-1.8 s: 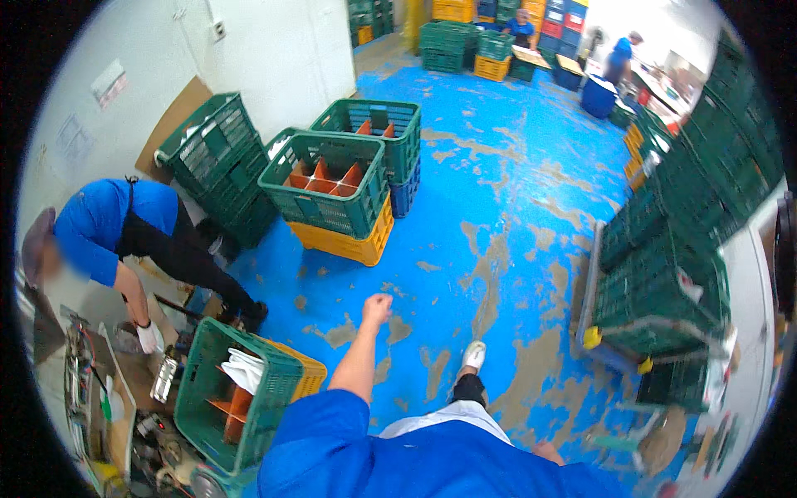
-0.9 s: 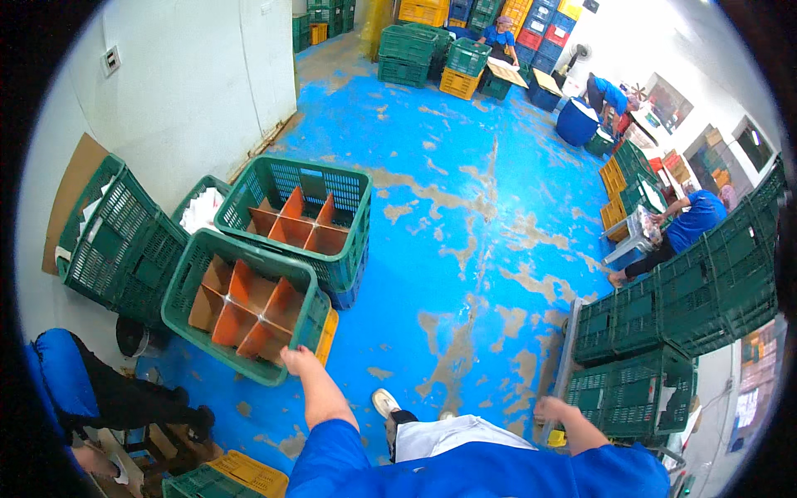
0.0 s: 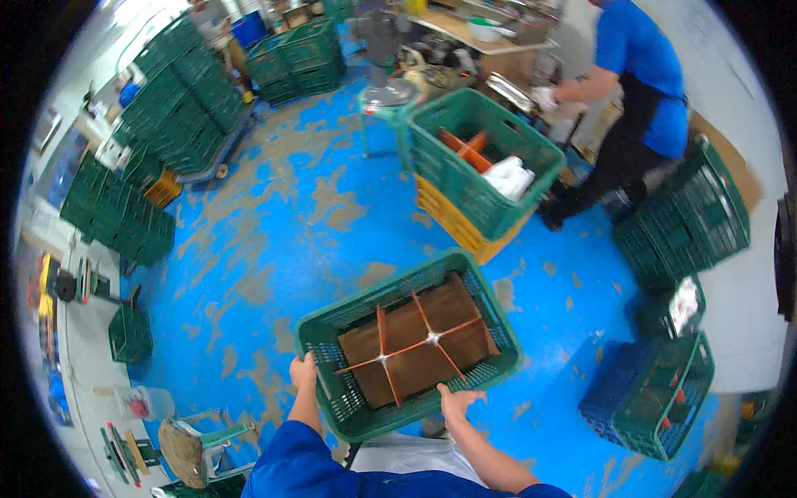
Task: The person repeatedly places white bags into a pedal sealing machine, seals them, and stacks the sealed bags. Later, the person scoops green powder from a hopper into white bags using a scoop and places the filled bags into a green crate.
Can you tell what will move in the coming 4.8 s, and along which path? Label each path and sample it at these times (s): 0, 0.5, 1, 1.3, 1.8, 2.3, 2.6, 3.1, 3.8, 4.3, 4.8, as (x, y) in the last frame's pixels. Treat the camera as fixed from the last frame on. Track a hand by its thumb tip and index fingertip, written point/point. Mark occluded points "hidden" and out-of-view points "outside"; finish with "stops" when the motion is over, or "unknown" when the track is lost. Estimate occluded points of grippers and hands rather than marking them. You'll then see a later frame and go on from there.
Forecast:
green divided crate stacked on yellow crate: (408, 342) (298, 228) (282, 137) (287, 102) (296, 67) (304, 48) (310, 45) (312, 36) (304, 32) (305, 31) (294, 33)
stack of green crates with cardboard dividers: (274, 68) (274, 68) (274, 68) (274, 68) (274, 68) (274, 68) (274, 68) (265, 68) (251, 56) stops
stack of green crates with cardboard dividers: (314, 56) (314, 56) (314, 56) (314, 56) (314, 56) (312, 30) (314, 28) (317, 23) (315, 20) (319, 19) (339, 40)
left hand: (309, 355)/(305, 360) (264, 282)/(263, 296) (259, 174)/(254, 186) (267, 130)/(262, 139) (277, 89)/(271, 99) (293, 61)/(289, 68) (271, 52)/(265, 52) (267, 60)/(266, 62) (256, 49)/(258, 51) (287, 32)/(283, 35) (279, 39)/(277, 40)
right hand: (438, 386)/(482, 393) (337, 276)/(354, 258) (317, 152)/(324, 139) (318, 111)/(323, 101) (318, 74)/(324, 67) (327, 50)/(332, 46) (330, 41)/(336, 35) (329, 32)/(336, 27) (315, 31)/(319, 29) (316, 29)/(319, 27) (307, 32)/(311, 31)

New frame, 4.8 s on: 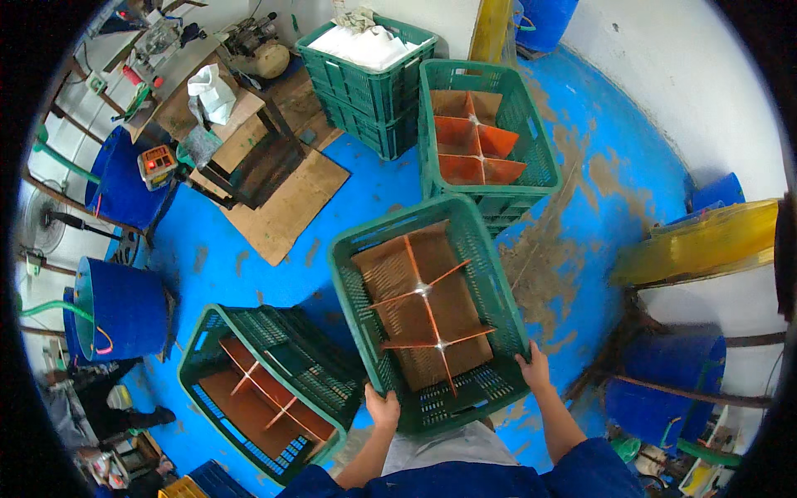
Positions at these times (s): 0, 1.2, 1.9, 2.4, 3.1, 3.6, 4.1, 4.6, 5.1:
green divided crate stacked on yellow crate: (430, 311) (327, 242) (294, 253) (365, 268) (393, 285) (386, 254) (376, 243) (403, 256) (423, 283)
stack of green crates with cardboard dividers: (268, 388) (268, 388) (268, 388) (268, 388) (251, 396) (253, 406) (245, 393) (228, 377) (232, 362)
left hand: (389, 392)/(377, 383) (296, 310)/(290, 319) (313, 329)/(308, 335) (404, 342)/(388, 345) (273, 364)/(249, 365) (276, 386)/(261, 381) (218, 356)/(229, 364) (218, 353)/(224, 360) (219, 337)/(221, 347)
right hand: (516, 357)/(527, 341) (424, 207)/(433, 183) (359, 209)/(371, 197) (473, 235)/(482, 216) (393, 329)/(402, 305) (330, 238)/(346, 219) (344, 237)/(356, 222) (367, 282)/(369, 270) (259, 95)/(266, 99)

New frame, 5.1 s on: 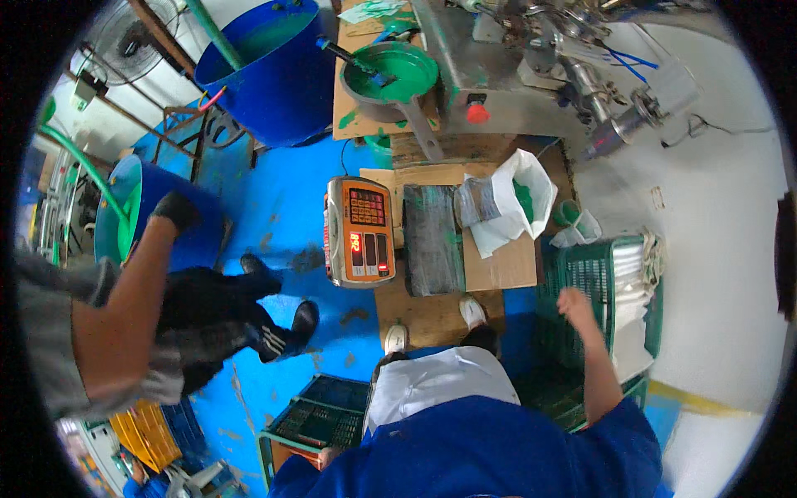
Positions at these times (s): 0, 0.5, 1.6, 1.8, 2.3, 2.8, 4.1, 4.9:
stack of green crates with cardboard dividers: (311, 430) (348, 436) (344, 421) stops
white bag: (513, 202) (509, 204) (450, 408) outside (320, 493) (315, 474) stops
white bag: hidden hidden hidden hidden hidden hidden (660, 255) (523, 200)
left hand: (334, 441)/(327, 441) (397, 401)/(385, 405) (421, 414)/(412, 404) outside (340, 495)/outside outside (624, 271)/(609, 263) (470, 177)/(466, 188)
right hand: (563, 294)/(561, 302) (516, 175)/(520, 179) (464, 320)/(483, 304) (354, 469)/(360, 463) (305, 490)/(301, 485) (271, 450)/(266, 450) (631, 268)/(625, 261) (531, 174)/(528, 186)

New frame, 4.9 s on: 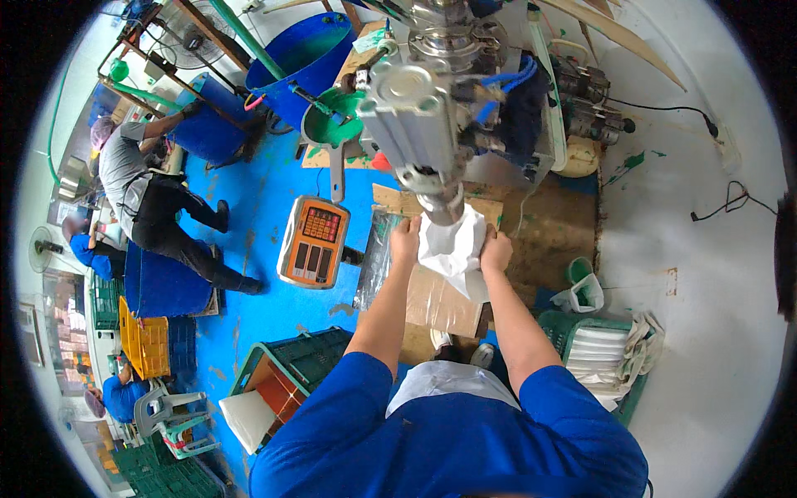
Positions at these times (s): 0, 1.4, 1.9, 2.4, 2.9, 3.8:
left hand: (416, 215)/(417, 225) (393, 272)/(392, 270) (408, 332)/(406, 318) (433, 350)/(431, 337) (460, 357)/(456, 343) (424, 315)/(453, 312)
right hand: (490, 223)/(490, 234) (493, 222)/(489, 225) (503, 241)/(500, 243) (530, 323)/(528, 323) (481, 333)/(473, 339) (441, 367)/(436, 332)

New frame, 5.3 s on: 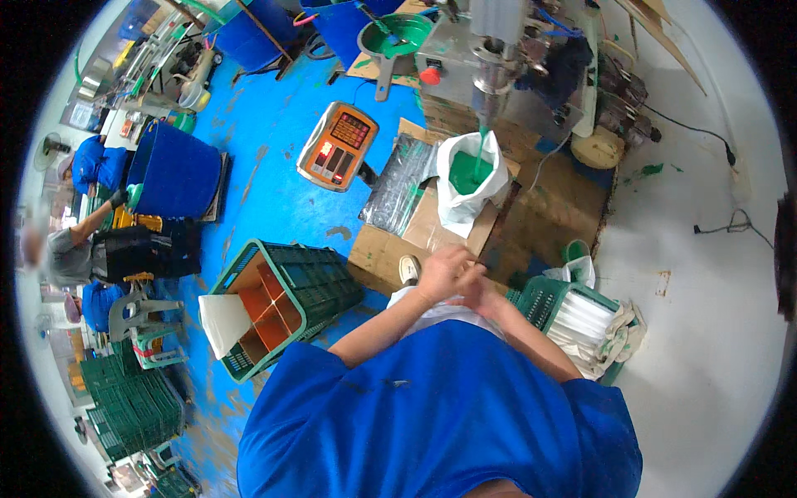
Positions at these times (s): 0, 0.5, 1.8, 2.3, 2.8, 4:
gray handled dipper of green paste: (395, 39) (395, 39) (351, 114) (425, 154) (544, 252) (384, 115)
black and blue spatula: (376, 20) (376, 20) (331, 119) (355, 178) (440, 182) (355, 158)
left hand: (477, 274)/(472, 263) (431, 233)/(453, 235) (303, 96)/(306, 96) (323, 169)/(326, 170) (447, 182)/(444, 175) (330, 182)/(311, 163)
right hand: (466, 266)/(446, 273) (429, 284)/(425, 242) (391, 174)/(403, 180) (452, 233)/(461, 240) (539, 322)/(544, 330) (428, 186)/(437, 185)

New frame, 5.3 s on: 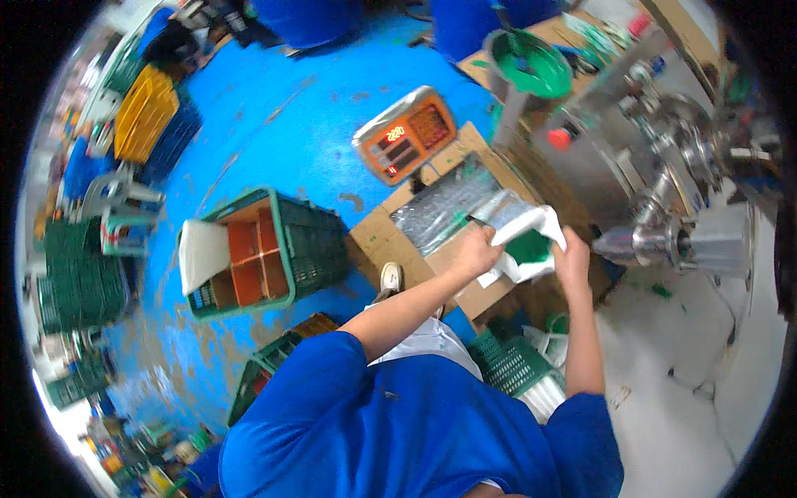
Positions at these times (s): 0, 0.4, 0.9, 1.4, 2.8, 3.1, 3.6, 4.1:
white bag: (526, 247) (413, 257) (208, 256) (232, 237) (220, 236) (220, 236) (220, 236) hidden
white bag: hidden hidden hidden hidden (523, 355) (499, 273) (523, 244) (525, 245)
left hand: (498, 247)/(493, 241) (366, 243)/(370, 231) (194, 281)/(190, 274) (202, 261)/(199, 256) (514, 340)/(507, 326) (496, 229)/(495, 234) (532, 205)/(537, 191) (519, 240)/(520, 241)
right hand: (556, 243)/(563, 234) (464, 227)/(468, 224) (204, 241)/(209, 233) (239, 198)/(241, 195) (515, 341)/(502, 330) (522, 263)/(504, 268) (558, 254)/(548, 258) (560, 247)/(550, 247)

